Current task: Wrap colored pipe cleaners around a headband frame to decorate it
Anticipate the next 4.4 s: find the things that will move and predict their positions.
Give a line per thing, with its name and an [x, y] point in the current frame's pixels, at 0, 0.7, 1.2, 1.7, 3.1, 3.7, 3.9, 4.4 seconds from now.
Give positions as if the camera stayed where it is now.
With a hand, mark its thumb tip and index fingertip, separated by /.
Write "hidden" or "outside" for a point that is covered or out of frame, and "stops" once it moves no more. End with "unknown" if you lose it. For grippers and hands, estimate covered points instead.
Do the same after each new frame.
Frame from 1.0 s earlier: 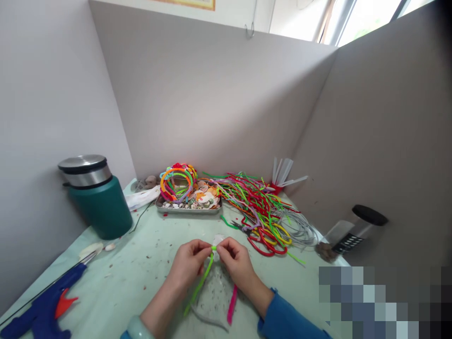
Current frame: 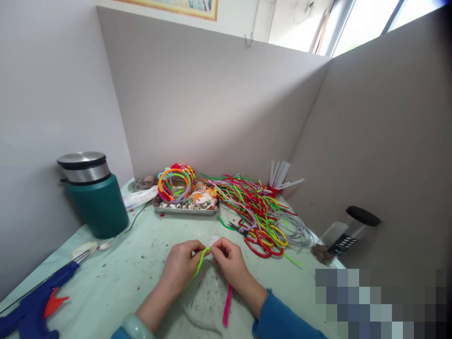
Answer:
lime green pipe cleaner: [203, 256] [195, 244] [198, 241] [202, 236] [203, 272] [199, 246] [202, 242] [204, 235]
left hand: [205, 250]/[206, 256] [208, 243]/[198, 261] [205, 243]/[202, 253] [205, 250]/[210, 247] [205, 256]/[207, 255] [210, 247]/[203, 267] [206, 244]/[203, 254] [203, 250]/[211, 242]

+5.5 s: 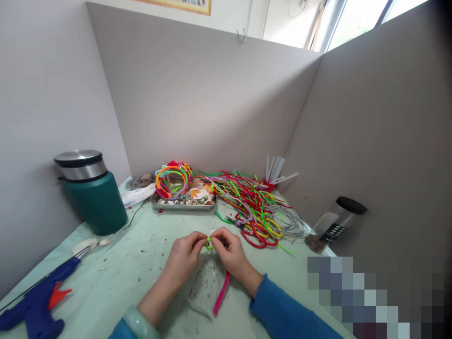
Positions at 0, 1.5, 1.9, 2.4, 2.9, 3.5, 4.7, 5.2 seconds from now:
headband frame partly wrapped in pink and red: [228, 275] [227, 276] [228, 276] [227, 275] [229, 270] [230, 265] [220, 278] [233, 274]
lime green pipe cleaner: [209, 242] [206, 235] [204, 239] [212, 250] [216, 247] [213, 240] [205, 252] [213, 242]
left hand: [206, 239]/[209, 243] [205, 242]/[203, 251] [208, 244]/[201, 256] [211, 248]/[207, 257] [210, 244]/[211, 248] [207, 237]/[209, 238] [203, 235]/[197, 247] [213, 243]/[205, 258]
right hand: [214, 239]/[211, 242] [210, 242]/[210, 246] [212, 242]/[203, 238] [211, 244]/[204, 236] [214, 238]/[210, 239] [208, 248]/[205, 253] [210, 249]/[200, 248] [212, 239]/[211, 243]

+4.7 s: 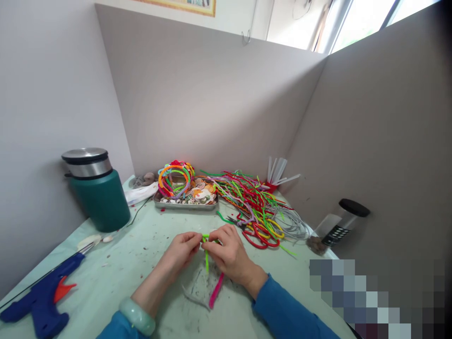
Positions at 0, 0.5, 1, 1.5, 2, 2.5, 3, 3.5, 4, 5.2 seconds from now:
headband frame partly wrapped in pink and red: [222, 277] [234, 273] [235, 270] [233, 268] [229, 267] [228, 270] [229, 285] [236, 284] [236, 276] [227, 264]
lime green pipe cleaner: [207, 250] [215, 241] [220, 247] [222, 247] [216, 246] [202, 250] [198, 257] [210, 237] [220, 251] [206, 240]
left hand: [205, 234]/[199, 246] [215, 243]/[207, 256] [215, 247]/[217, 253] [215, 244]/[220, 243] [209, 240]/[211, 244] [210, 235]/[204, 250] [211, 239]/[204, 255] [211, 241]/[206, 257] [218, 253]/[222, 257] [206, 237]/[205, 241]
right hand: [212, 248]/[202, 247] [214, 238]/[213, 242] [214, 237]/[218, 242] [214, 235]/[214, 244] [214, 235]/[210, 247] [213, 240]/[211, 240] [209, 253]/[204, 251] [212, 245]/[212, 245] [215, 239]/[215, 239] [217, 234]/[214, 234]

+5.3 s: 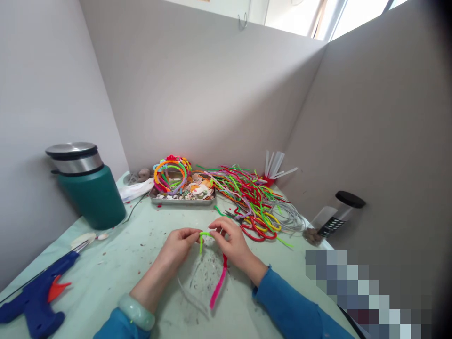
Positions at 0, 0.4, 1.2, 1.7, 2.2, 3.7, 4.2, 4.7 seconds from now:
headband frame partly wrapped in pink and red: [225, 260] [224, 273] [227, 272] [232, 269] [232, 270] [226, 260] [227, 268] [227, 277]
lime green pipe cleaner: [203, 235] [199, 248] [203, 245] [212, 240] [220, 247] [206, 237] [204, 241] [209, 242]
left hand: [203, 232]/[204, 236] [206, 235]/[205, 240] [205, 237]/[203, 250] [213, 238]/[206, 252] [215, 243]/[217, 252] [206, 235]/[203, 243] [205, 231]/[203, 249] [202, 229]/[204, 259]
right hand: [214, 231]/[210, 229] [209, 245]/[202, 243] [209, 244]/[206, 245] [211, 235]/[211, 238] [213, 233]/[215, 235] [209, 239]/[207, 233] [212, 239]/[206, 237] [208, 249]/[202, 253]

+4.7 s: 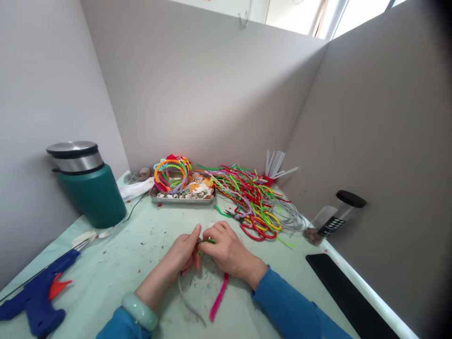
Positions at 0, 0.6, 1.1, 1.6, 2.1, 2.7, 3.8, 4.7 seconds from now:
headband frame partly wrapped in pink and red: [227, 276] [226, 278] [230, 271] [230, 267] [224, 262] [225, 267] [228, 265] [228, 272]
lime green pipe cleaner: [209, 241] [214, 246] [217, 250] [220, 245] [215, 242] [204, 240] [206, 237] hidden
left hand: [202, 228]/[204, 257] [208, 240]/[203, 249] [212, 242]/[205, 254] [211, 242]/[212, 241] [207, 236]/[209, 240] [205, 234]/[198, 246] [205, 240]/[206, 245] [207, 235]/[201, 244]
right hand: [208, 248]/[202, 251] [207, 248]/[204, 251] [209, 237]/[210, 240] [212, 236]/[214, 240] [211, 231]/[206, 235] [211, 240]/[205, 240] [214, 231]/[208, 226] [209, 238]/[206, 242]

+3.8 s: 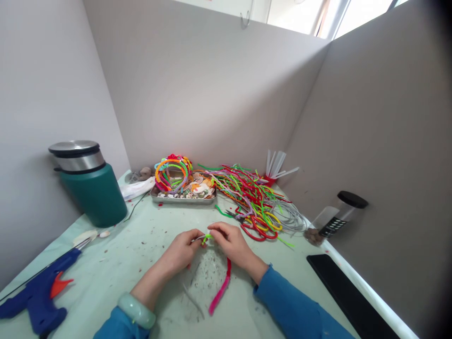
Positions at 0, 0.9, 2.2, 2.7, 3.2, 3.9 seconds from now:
left hand: [206, 240]/[207, 245] [208, 235]/[202, 244] [202, 234]/[207, 231] [204, 236]/[206, 239] [200, 243]/[204, 241] [201, 242]/[202, 242]
right hand: [215, 231]/[209, 226] [210, 238]/[207, 242] [212, 233]/[213, 238] [210, 236]/[210, 241] [211, 237]/[211, 242] [210, 238]/[210, 245]

